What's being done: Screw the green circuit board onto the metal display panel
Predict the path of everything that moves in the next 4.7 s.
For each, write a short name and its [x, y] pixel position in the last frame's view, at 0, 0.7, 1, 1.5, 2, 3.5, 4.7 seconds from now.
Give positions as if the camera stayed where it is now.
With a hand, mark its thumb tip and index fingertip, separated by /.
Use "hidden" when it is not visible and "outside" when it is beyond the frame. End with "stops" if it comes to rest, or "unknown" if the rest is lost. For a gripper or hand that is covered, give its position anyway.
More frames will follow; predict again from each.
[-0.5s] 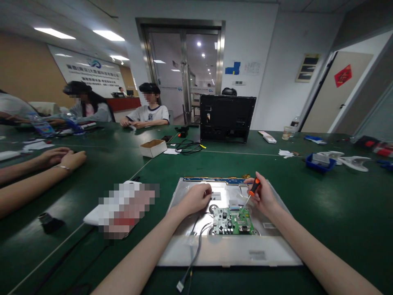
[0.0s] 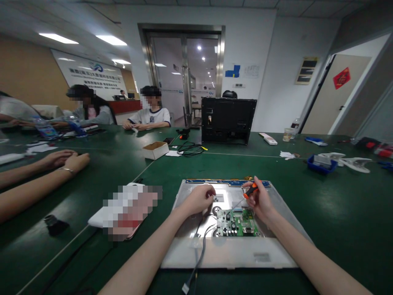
orange and black screwdriver: [247, 194] [244, 196] [244, 196] [244, 195] [244, 196] [226, 173] [226, 183]
left hand: [209, 198]/[214, 199] [215, 209]/[216, 211] [215, 210]/[217, 211] [217, 207]/[216, 209] [216, 207]/[216, 208] [219, 212]/[219, 212] [216, 211]/[218, 211]
right hand: [251, 176]/[244, 187] [250, 176]/[243, 189] [250, 175]/[242, 189] [251, 176]/[243, 189] [250, 176]/[243, 189] [226, 169]/[231, 164] [223, 188]/[229, 170]

